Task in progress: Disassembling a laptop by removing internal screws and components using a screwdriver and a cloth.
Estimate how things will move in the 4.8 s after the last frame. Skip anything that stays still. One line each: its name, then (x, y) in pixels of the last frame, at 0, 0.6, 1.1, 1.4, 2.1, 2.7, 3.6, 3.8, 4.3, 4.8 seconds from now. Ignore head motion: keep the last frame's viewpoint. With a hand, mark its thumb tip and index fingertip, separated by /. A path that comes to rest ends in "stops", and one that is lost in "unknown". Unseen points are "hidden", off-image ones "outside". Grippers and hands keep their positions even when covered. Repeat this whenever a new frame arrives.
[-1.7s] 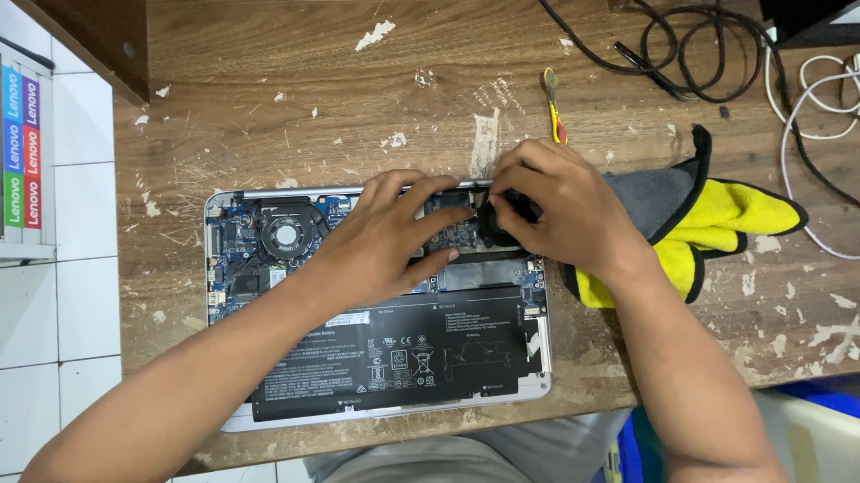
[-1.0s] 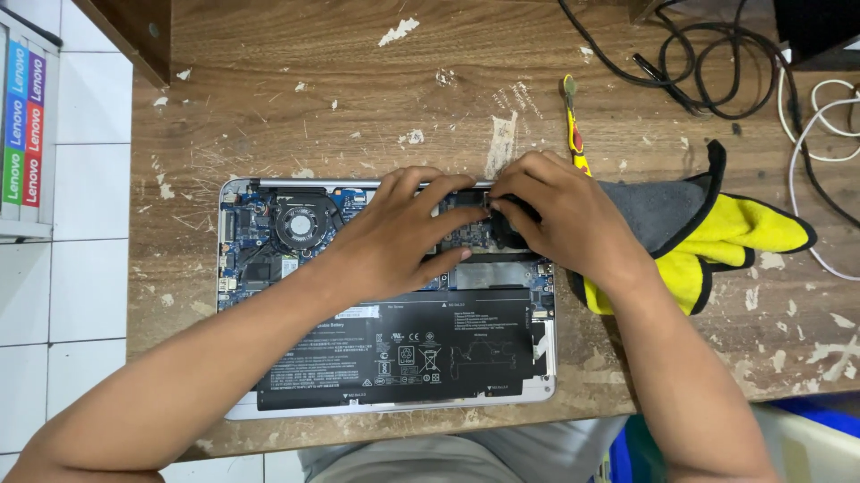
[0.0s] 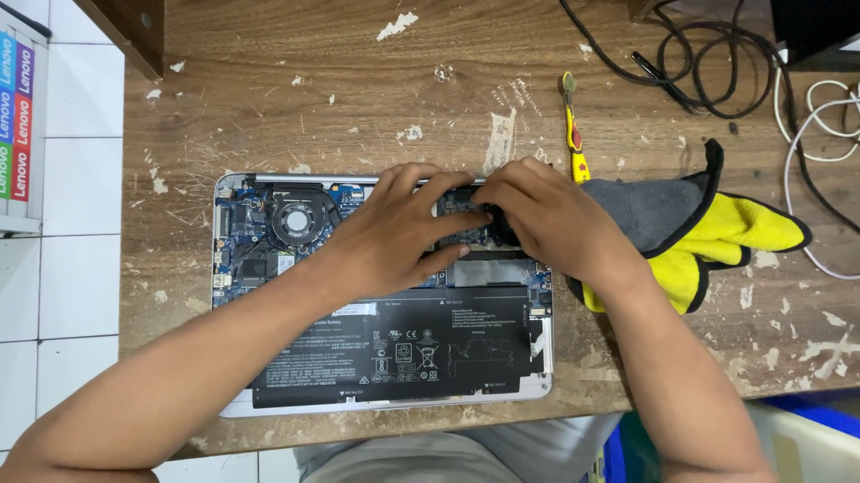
grey and yellow cloth: (685, 229) (685, 229) (685, 229) (685, 229) (718, 235) stops
yellow toothbrush: (574, 134) (574, 134) (574, 134) (574, 134) (574, 134) (568, 158) (562, 200) (561, 200) (554, 214) (567, 217)
left hand: (462, 252)/(485, 222) (461, 252)/(484, 221) (462, 254)/(484, 220) (463, 255)/(485, 210) (468, 251)/(486, 203) stops
right hand: (499, 210)/(479, 200) (507, 205)/(475, 191) (502, 205)/(473, 191) (495, 202)/(471, 185) (557, 158)/(571, 132) (581, 168)/(569, 167) (532, 214)/(557, 216) (532, 216)/(562, 220) (528, 229)/(562, 231) (543, 234)/(569, 233)

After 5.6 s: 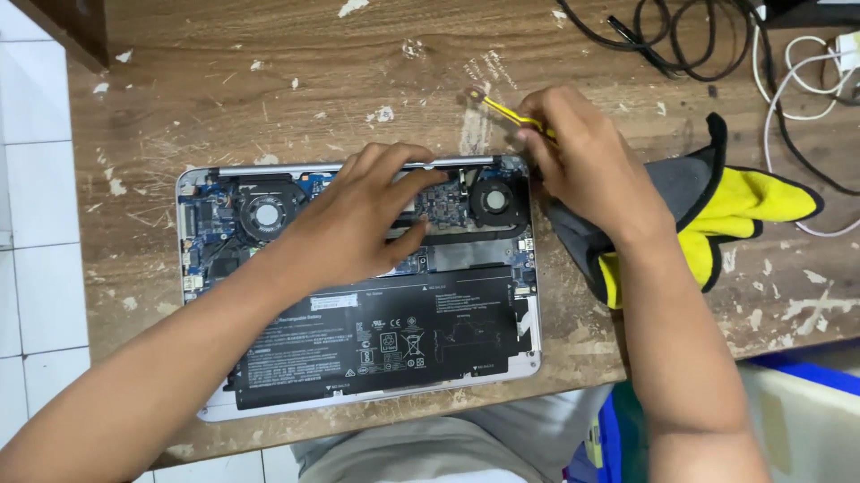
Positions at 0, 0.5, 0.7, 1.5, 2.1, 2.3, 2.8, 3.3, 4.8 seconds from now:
opened silver laptop: (360, 284) (357, 280) (361, 281) (411, 306) (393, 306) (394, 306) (397, 300) stops
grey and yellow cloth: (693, 208) (705, 203) (705, 209) (452, 92) (375, 125) (354, 129) (326, 110) stops
yellow toothbrush: (529, 123) (497, 143) stops
left hand: (428, 228)/(444, 178) (391, 300)/(407, 157) (380, 305)/(406, 158) (429, 327)/(444, 196) (311, 255)/(302, 186) (303, 243)/(289, 183) (307, 271)/(290, 189) (309, 266)/(287, 190) (297, 255)/(284, 196)
right hand: (525, 134)/(531, 124) (569, 233)/(569, 196) (585, 216)/(583, 202) (417, 136)/(441, 132) (362, 196)/(344, 190) (330, 198)/(310, 192) (321, 211)/(314, 222) (313, 199)/(306, 210) (303, 201)/(302, 208)

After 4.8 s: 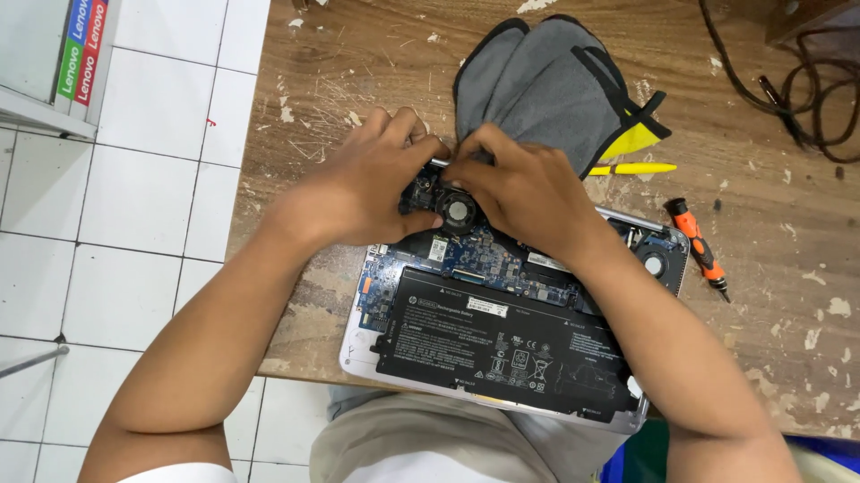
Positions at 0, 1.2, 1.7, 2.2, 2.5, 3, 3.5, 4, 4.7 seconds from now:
grey and yellow cloth: (550, 99) (558, 96) (555, 95) (536, 95) (541, 93) (535, 93) (521, 104) (528, 101) (550, 81)
left hand: (430, 227)/(430, 167) (434, 231)/(440, 174) (427, 221)/(438, 169) (418, 206)/(437, 171) (421, 205)/(440, 173) (416, 202)/(438, 172) (419, 199)/(442, 173) (433, 202)/(443, 176) (442, 228)/(441, 172)
right hand: (460, 178)/(455, 184) (468, 174)/(461, 179) (467, 174)/(465, 183) (454, 183)/(451, 187) (458, 184)/(460, 188) (460, 196)/(457, 199) (476, 224)/(473, 234) (489, 218)/(485, 229) (491, 185)/(489, 188)

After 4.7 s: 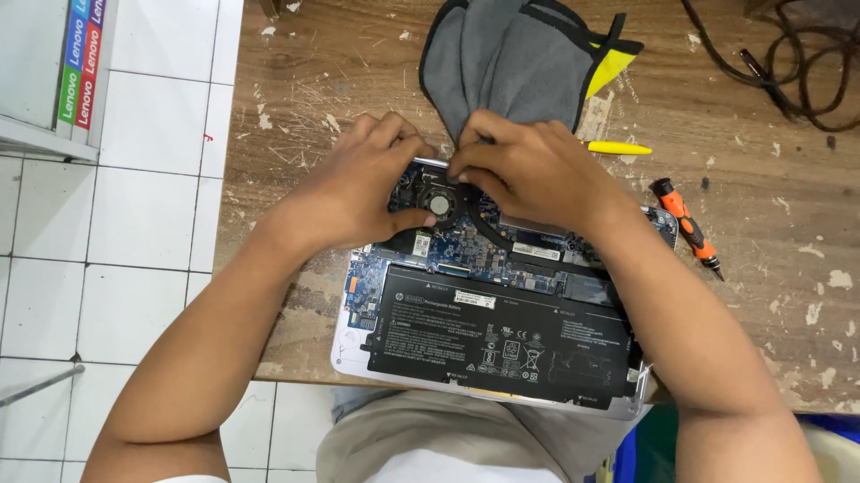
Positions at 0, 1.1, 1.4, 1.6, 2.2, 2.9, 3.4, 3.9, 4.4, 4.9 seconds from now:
grey and yellow cloth: (516, 70) (488, 84) (485, 94) (489, 88) (511, 73) (521, 68) (513, 73) (516, 74) (524, 70) (515, 72)
left hand: (422, 224)/(418, 169) (445, 231)/(421, 167) (434, 240)/(419, 172) (426, 246)/(420, 170) (432, 241)/(424, 164) (429, 237)/(420, 165) (416, 214)/(417, 166) (418, 215)/(420, 169) (408, 214)/(423, 165) (398, 218)/(418, 165)
right hand: (466, 178)/(465, 181) (452, 204)/(445, 212) (455, 212)/(446, 222) (454, 208)/(445, 214) (447, 179)/(449, 179) (472, 180)/(460, 180) (444, 172)/(438, 174) (451, 177)/(442, 177) (476, 171)/(462, 173) (460, 181)/(463, 186)

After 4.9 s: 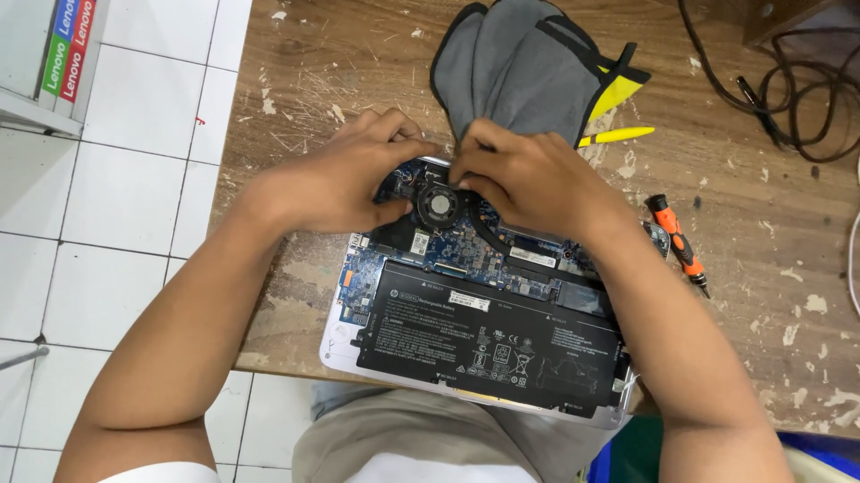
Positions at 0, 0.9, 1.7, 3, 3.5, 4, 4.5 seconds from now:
grey and yellow cloth: (527, 78) (511, 83) (491, 97) (514, 81) (512, 83) (512, 76) (490, 90)
left hand: (399, 214)/(422, 163) (398, 212)/(422, 161) (404, 209)/(432, 148) (405, 211)/(433, 158) (414, 212)/(434, 158) (418, 207)/(432, 161) (407, 202)/(431, 160)
right hand: (463, 181)/(466, 187) (440, 184)/(442, 189) (446, 215)/(438, 224) (469, 195)/(460, 198) (475, 199)/(468, 207) (472, 187)/(469, 193) (439, 199)/(435, 200)

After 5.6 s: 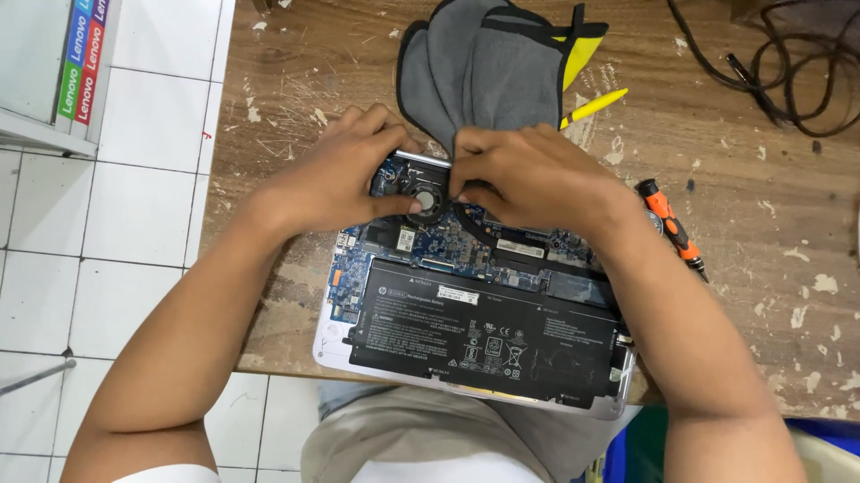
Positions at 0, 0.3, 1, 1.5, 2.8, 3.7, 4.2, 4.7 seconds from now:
opened silver laptop: (480, 283) (481, 282) (486, 286) (489, 287) (491, 287) (498, 292) (494, 287) (483, 254)
grey and yellow cloth: (489, 74) (491, 78) (512, 84) (545, 119) (578, 129) (601, 117) (602, 113) (628, 78)
left hand: (413, 211)/(414, 159) (413, 211)/(413, 158) (418, 214)/(430, 154) (431, 227)/(453, 170) (440, 227)/(454, 171) (475, 321)/(507, 178) (480, 318)/(505, 183) (476, 286)/(484, 140)
right hand: (467, 193)/(463, 199) (475, 196)/(471, 206) (511, 166)/(500, 172) (491, 233)/(484, 248) (533, 238)/(525, 259) (550, 230)/(543, 242) (548, 220)/(536, 230) (548, 171)/(550, 176)

